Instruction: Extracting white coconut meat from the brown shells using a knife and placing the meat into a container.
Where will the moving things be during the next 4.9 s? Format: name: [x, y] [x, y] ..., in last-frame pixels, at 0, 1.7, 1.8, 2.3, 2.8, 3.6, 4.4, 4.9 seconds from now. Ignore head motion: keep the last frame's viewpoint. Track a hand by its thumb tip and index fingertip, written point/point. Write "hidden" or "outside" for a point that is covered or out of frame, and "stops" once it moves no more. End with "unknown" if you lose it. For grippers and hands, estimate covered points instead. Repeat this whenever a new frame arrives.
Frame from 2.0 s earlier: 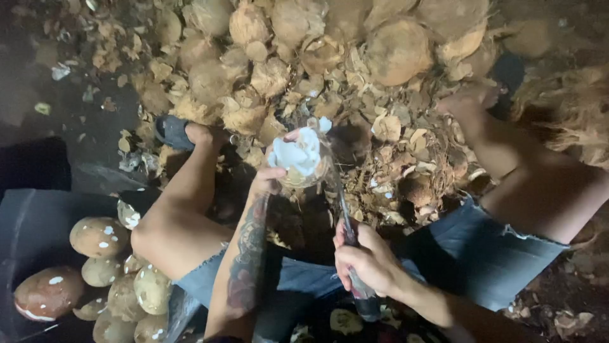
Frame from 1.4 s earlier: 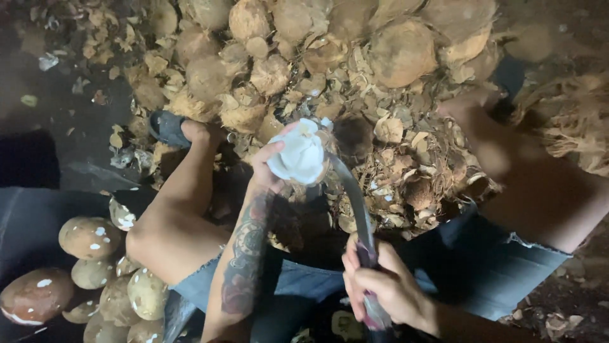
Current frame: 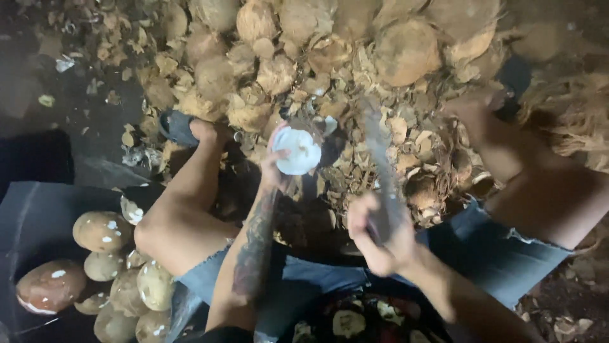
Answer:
curved machete knife: [385, 191] [339, 190] [350, 191] [347, 190] [418, 274] [349, 183] [346, 196] [330, 186]
left hand: [288, 152]/[281, 122] [279, 155]/[269, 119] [277, 153]/[271, 118] [281, 141]/[285, 125] [282, 150]/[301, 147] [282, 148]/[297, 146] [286, 154]/[305, 146] [276, 153]/[292, 145]
right hand: [350, 221]/[354, 228] [335, 209]/[335, 206] [350, 209]/[353, 212] [345, 212]/[350, 211] [356, 235]/[364, 226] [347, 220]/[352, 219] [331, 231]/[336, 225] [340, 219]/[341, 212]

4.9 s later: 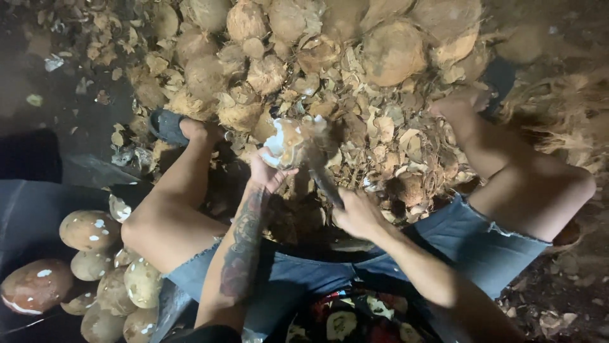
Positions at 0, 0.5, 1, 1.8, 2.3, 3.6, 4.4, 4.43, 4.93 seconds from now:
curved machete knife: [325, 183] [321, 184] [347, 175] [376, 175] [407, 273] [353, 206] [389, 205] [407, 231] [361, 161]
opened coconut half with white meat: [295, 143] [290, 153] [294, 152] [312, 164] [299, 158] [295, 152] [292, 151] [291, 150] [291, 156]
left hand: [272, 151]/[288, 144] [281, 151]/[291, 144] [280, 160]/[292, 140] [306, 167]/[304, 147] [291, 157]/[285, 144] [294, 148]/[294, 121] [300, 148]/[292, 143] [299, 147]/[291, 143] [281, 147]/[288, 152]
right hand: [336, 215]/[337, 208] [341, 219]/[342, 198] [349, 207]/[351, 206] [362, 200]/[364, 202] [352, 226]/[358, 219] [339, 246]/[339, 240] [340, 230]/[345, 240] [345, 228]/[348, 239] [350, 204]/[349, 207]

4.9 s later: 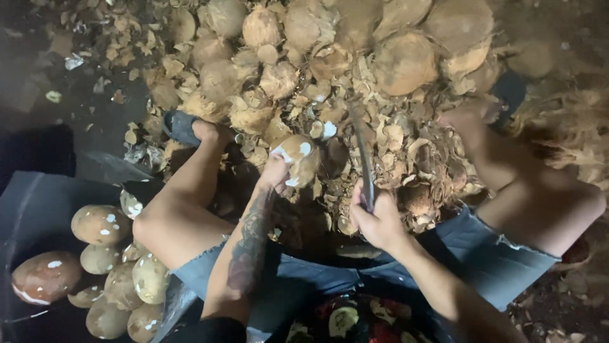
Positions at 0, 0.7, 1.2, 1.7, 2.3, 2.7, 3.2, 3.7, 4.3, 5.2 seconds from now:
curved machete knife: [365, 167] [361, 199] [359, 199] [340, 192] [374, 207] [341, 198] [359, 161] [366, 155] [371, 149] [402, 137]
opened coconut half with white meat: [296, 160] [288, 180] [287, 175] [298, 170] [292, 168] [302, 170] [322, 160] [336, 161] [340, 153] [374, 125]
left hand: [286, 151]/[293, 157] [288, 172]/[302, 161] [281, 162]/[294, 159] [295, 171]/[301, 163] [290, 147]/[300, 147] [295, 169]/[304, 162] [318, 160]/[315, 141] [344, 176]/[336, 146] [331, 158]/[326, 147] [332, 134]/[327, 124]
right hand: [353, 209]/[352, 211] [359, 219]/[357, 213] [349, 218]/[350, 222] [341, 225]/[346, 226] [355, 231]/[353, 223] [345, 222]/[348, 222] [337, 165]/[347, 159] [346, 162]/[355, 161] [354, 158]/[359, 158] [387, 134]/[395, 132]

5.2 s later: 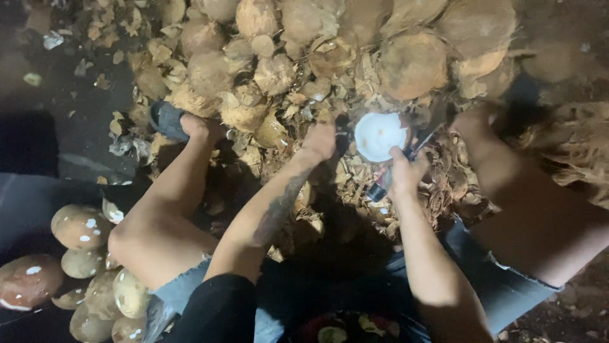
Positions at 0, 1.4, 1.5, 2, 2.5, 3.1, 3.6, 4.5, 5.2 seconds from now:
curved machete knife: [411, 152] [376, 153] [378, 154] [378, 153] [433, 149] [377, 149] [333, 180] [347, 176] [372, 154]
opened coconut half with white meat: [382, 136] [343, 156] [343, 157] [334, 171] [348, 163] [346, 161] [332, 162] stops
broken coconut piece with brown shell: hidden [287, 129] [285, 133] [318, 153] [330, 162] [346, 173] [332, 165] [312, 174] [332, 181]
small white coconut meat chip: hidden [275, 126] [275, 130] [309, 153] hidden hidden hidden hidden hidden
left hand: [335, 139]/[331, 127] [292, 124]/[280, 121] [295, 128]/[284, 122] [335, 159]/[330, 141] [343, 162]/[341, 161] [346, 179]/[351, 162] [318, 167]/[330, 159] [310, 176]/[315, 165] [341, 189]/[340, 185]
right hand: [395, 148]/[403, 146] [355, 155]/[370, 147] [358, 157]/[374, 150] [351, 159]/[362, 144] [396, 150]/[411, 145] [348, 177]/[359, 154] [361, 193]/[357, 183] [376, 184]/[378, 176] [348, 176]/[347, 167]

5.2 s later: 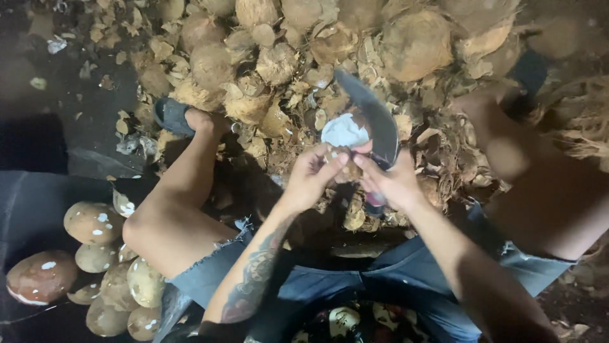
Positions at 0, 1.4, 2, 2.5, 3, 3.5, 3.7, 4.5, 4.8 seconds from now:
curved machete knife: [379, 133] [391, 148] [427, 98] [356, 195] [373, 189] [357, 185] [427, 124] [347, 188] [347, 191]
broken coconut piece with brown shell: [343, 162] [318, 163] [336, 191] [347, 174] [345, 181] [333, 181] [318, 166] [343, 164] [337, 172]
left hand: [353, 165]/[351, 164] [311, 160]/[331, 167] [326, 193]/[352, 190] [323, 176]/[349, 186] [344, 182]/[356, 196] [331, 187]/[346, 199] [304, 171]/[322, 173] [331, 184]/[341, 190] [336, 188]/[338, 210]
right hand: [357, 157]/[355, 148] [418, 167]/[408, 158] [415, 133]/[424, 128] [374, 185]/[370, 177] [392, 185]/[394, 175] [379, 166]/[383, 164] [421, 148]/[426, 148] [374, 190]/[368, 174] [361, 184]/[361, 170]

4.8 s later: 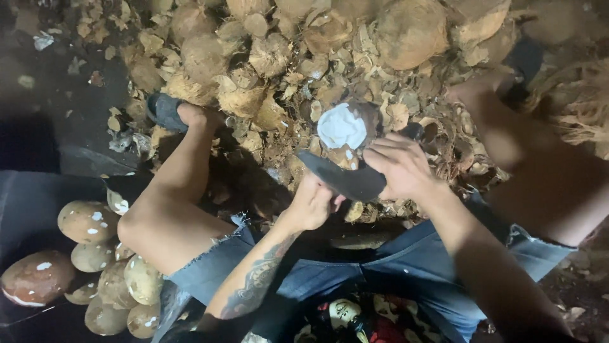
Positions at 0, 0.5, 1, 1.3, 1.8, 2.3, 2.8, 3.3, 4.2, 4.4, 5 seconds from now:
curved machete knife: [350, 181] [352, 176] [345, 180] [400, 102] [342, 177] [352, 173] [343, 181] [356, 188] [415, 118] [440, 103] [407, 125]
broken coconut piece with brown shell: [341, 162] [345, 151] [345, 155] [346, 174] [343, 155] [340, 169] [337, 165] [341, 167] [320, 179] [321, 155] [326, 142]
left hand: [339, 179]/[341, 200] [343, 162]/[340, 189] [338, 176]/[344, 197] [341, 178]/[340, 204] [339, 171]/[340, 204] [330, 174]/[343, 172] [332, 181]/[332, 190] [333, 181]/[334, 190] [316, 180]/[316, 192] [327, 163]/[328, 175] [331, 153]/[332, 144]
right hand: [365, 174]/[364, 160] [377, 178]/[370, 158] [364, 186]/[357, 160] [408, 145]/[408, 129] [362, 174]/[358, 156] [381, 180]/[372, 161] [380, 177]/[372, 159] [383, 186]/[376, 168] [418, 142]/[418, 131] [431, 140]/[437, 143] [401, 147]/[417, 125]

